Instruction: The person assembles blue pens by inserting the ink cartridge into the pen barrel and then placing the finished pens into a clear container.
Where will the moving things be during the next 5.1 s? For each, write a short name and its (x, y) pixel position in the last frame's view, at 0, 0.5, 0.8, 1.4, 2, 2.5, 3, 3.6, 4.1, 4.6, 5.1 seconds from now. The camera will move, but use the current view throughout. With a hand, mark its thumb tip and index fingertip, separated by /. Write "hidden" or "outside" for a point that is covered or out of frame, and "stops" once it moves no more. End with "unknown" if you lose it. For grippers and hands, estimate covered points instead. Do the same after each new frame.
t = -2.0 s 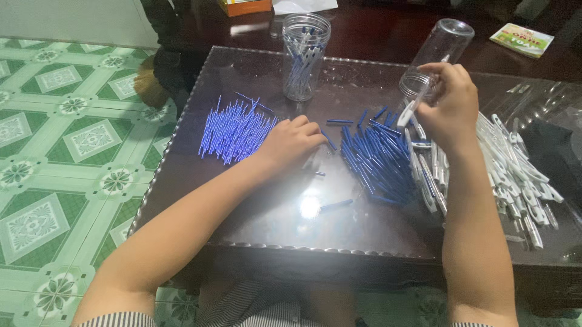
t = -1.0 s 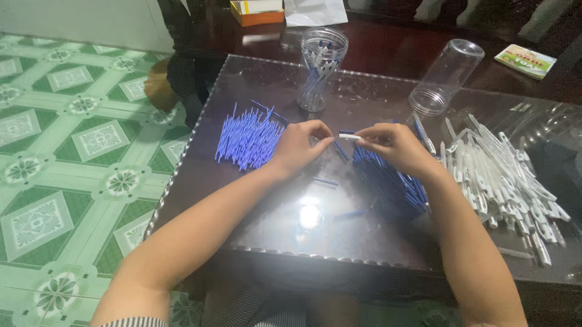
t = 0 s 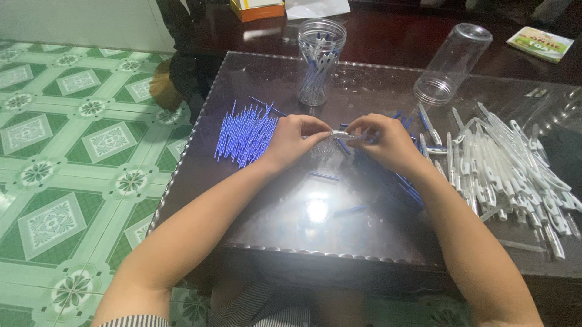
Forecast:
clear pen barrel with white clip: (345, 135) (344, 141) (340, 122) (333, 141) (330, 146) (335, 140) (349, 129) (349, 139) (359, 129) (364, 124) (365, 128)
thin blue ink cartridge: hidden hidden hidden hidden hidden (289, 130) (324, 124) (328, 125) stops
dark blue pen end tube: (324, 177) (324, 177) (324, 177) (324, 177) (324, 177) (324, 177) (324, 177) (324, 177) (330, 182) (307, 126) (305, 120)
left hand: (330, 134)/(332, 128) (332, 141)/(335, 126) (320, 111)/(316, 123) (287, 142)/(279, 136) (282, 141)/(270, 135) (277, 137)/(272, 138) (298, 122)/(300, 128) (324, 130)/(322, 138) (319, 182)/(322, 176) (293, 127)/(300, 121) (309, 124)/(316, 108)
right hand: (351, 142)/(347, 129) (346, 145)/(341, 134) (343, 131)/(335, 126) (332, 142)/(330, 143) (330, 150)/(329, 145) (335, 144)/(331, 144) (357, 131)/(341, 124) (352, 142)/(334, 133) (362, 131)/(347, 125) (363, 123)/(348, 117) (362, 126)/(346, 122)

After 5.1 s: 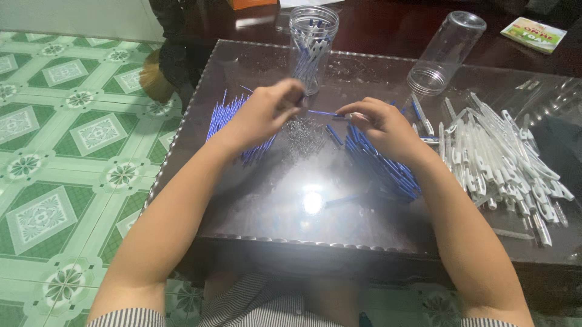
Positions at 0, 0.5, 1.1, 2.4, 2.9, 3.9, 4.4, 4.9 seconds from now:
clear pen barrel with white clip: (357, 116) (354, 121) (354, 107) (293, 8) hidden hidden hidden hidden
clear pen barrel with white clip: hidden hidden hidden hidden hidden (370, 98) (353, 112) (347, 121)
thin blue ink cartridge: (323, 113) (318, 119) (333, 104) hidden hidden hidden hidden hidden
dark blue pen end tube: (297, 108) (295, 101) (309, 99) hidden hidden hidden hidden hidden
left hand: (300, 112)/(308, 96) (304, 99)/(300, 86) (301, 93)/(305, 95) outside (321, 119)/(319, 110) (333, 150)/(332, 149) (327, 116)/(328, 104) (331, 123)/(335, 119)
right hand: (354, 115)/(338, 110) (348, 117)/(333, 114) (353, 111)/(343, 94) (434, 72)/(432, 64) (409, 132)/(409, 125) (377, 120)/(385, 116) (355, 118)/(348, 111) (346, 128)/(337, 115)

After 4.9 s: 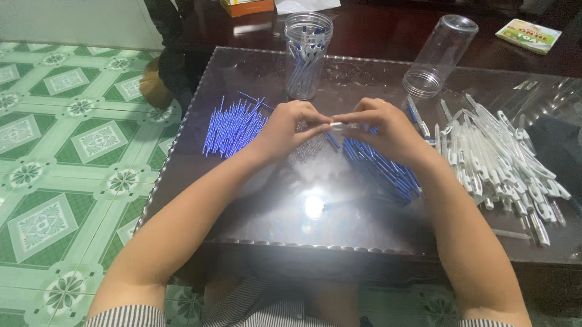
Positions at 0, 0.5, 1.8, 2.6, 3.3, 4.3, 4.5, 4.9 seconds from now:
clear pen barrel with white clip: (344, 125) (335, 115) (355, 114) (349, 120) (353, 119) (362, 115) stops
thin blue ink cartridge: hidden hidden (309, 104) (320, 114) (319, 113) (327, 108) (326, 108) (322, 112)
dark blue pen end tube: (339, 203) (339, 203) (339, 203) (339, 203) (340, 199) (299, 107) (297, 97) (297, 93)
left hand: (328, 127)/(332, 124) (280, 95)/(288, 89) (290, 97)/(292, 100) (305, 109)/(308, 111) (347, 213)/(345, 191) (290, 116)/(292, 111) (296, 113)/(300, 92) (304, 98)/(303, 77)
right hand: (343, 133)/(335, 119) (332, 131)/(328, 117) (353, 115)/(335, 102) (348, 125)/(325, 110) (349, 124)/(332, 112) (354, 116)/(341, 106) stops

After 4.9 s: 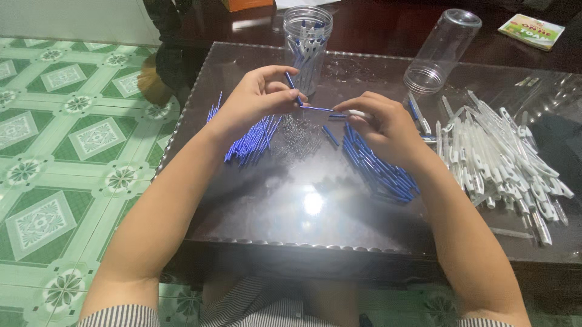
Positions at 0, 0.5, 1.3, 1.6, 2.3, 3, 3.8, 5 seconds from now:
clear pen barrel with white clip: (358, 114) (359, 114) (333, 127) (329, 131) (298, 17) hidden hidden hidden
clear pen barrel with white clip: (429, 140) (429, 140) (429, 140) (429, 140) (429, 140) (398, 131) (363, 121) (344, 116)
left hand: (300, 95)/(300, 73) (300, 93)/(297, 74) (318, 133)/(321, 132) (321, 134)/(324, 131) outside (301, 118)/(304, 112) (336, 158)/(344, 151) (335, 106)/(339, 105)
right hand: (350, 115)/(334, 105) (350, 115)/(334, 105) (334, 136)/(322, 102) (332, 139)/(321, 105) (452, 64)/(448, 58) (424, 140)/(415, 130) (363, 131)/(358, 119) (342, 125)/(332, 106)

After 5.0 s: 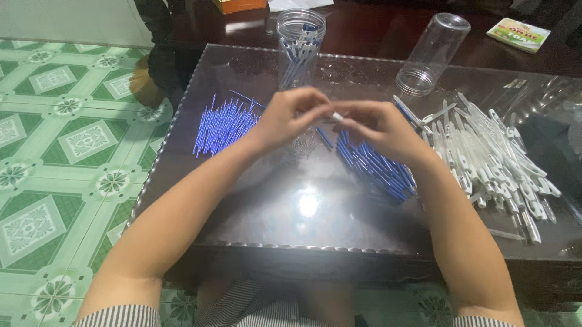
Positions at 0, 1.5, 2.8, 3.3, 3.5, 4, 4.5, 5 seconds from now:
clear pen barrel with white clip: (338, 117) (350, 104) (347, 115) (354, 112) (362, 104) (354, 111) (355, 109) (358, 107)
thin blue ink cartridge: hidden hidden (310, 75) (332, 94) (345, 87) (333, 97) stops
dark blue pen end tube: (325, 138) (325, 138) (325, 138) (325, 138) hidden hidden hidden (303, 72)
left hand: (329, 108)/(334, 107) (250, 131)/(260, 132) (317, 77)/(311, 72) (348, 120)/(335, 104) (329, 144)/(342, 137) (317, 153)/(321, 158) (331, 146)/(332, 153) (302, 66)/(301, 59)
right hand: (337, 127)/(326, 107) (353, 109)/(345, 83) (349, 115)/(333, 107) (361, 109)/(345, 101) (370, 103)/(353, 92) (360, 110)/(342, 102) (360, 109)/(344, 102) (354, 106)/(342, 103)

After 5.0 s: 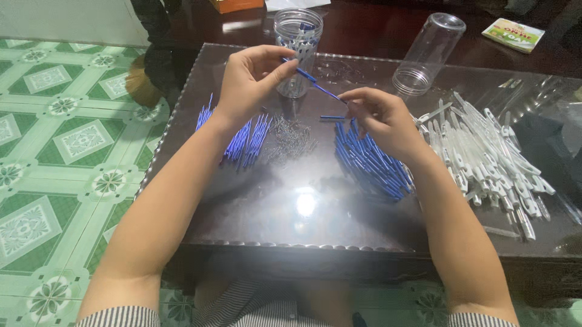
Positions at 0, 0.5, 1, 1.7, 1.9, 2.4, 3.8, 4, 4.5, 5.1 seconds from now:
clear pen barrel with white clip: (355, 105) (355, 104) (336, 125) (338, 117) (334, 105) (331, 112) (335, 106) (339, 69) (289, 16) hidden
left hand: (299, 65)/(298, 57) (300, 69)/(298, 67) (324, 130)/(318, 125) (329, 114)/(317, 110) (315, 99)/(317, 99) (314, 110)/(308, 109) (327, 88)/(317, 112) (308, 46)/(307, 55) outside/(284, 10) (305, 120)/(308, 117)
right hand: (351, 105)/(339, 102) (352, 107)/(341, 100) (337, 131)/(326, 102) (332, 140)/(329, 85) (345, 123)/(339, 106) (346, 124)/(340, 98) (348, 117)/(342, 89) (357, 103)/(370, 59) (434, 114)/(422, 104) (414, 112)/(408, 108)

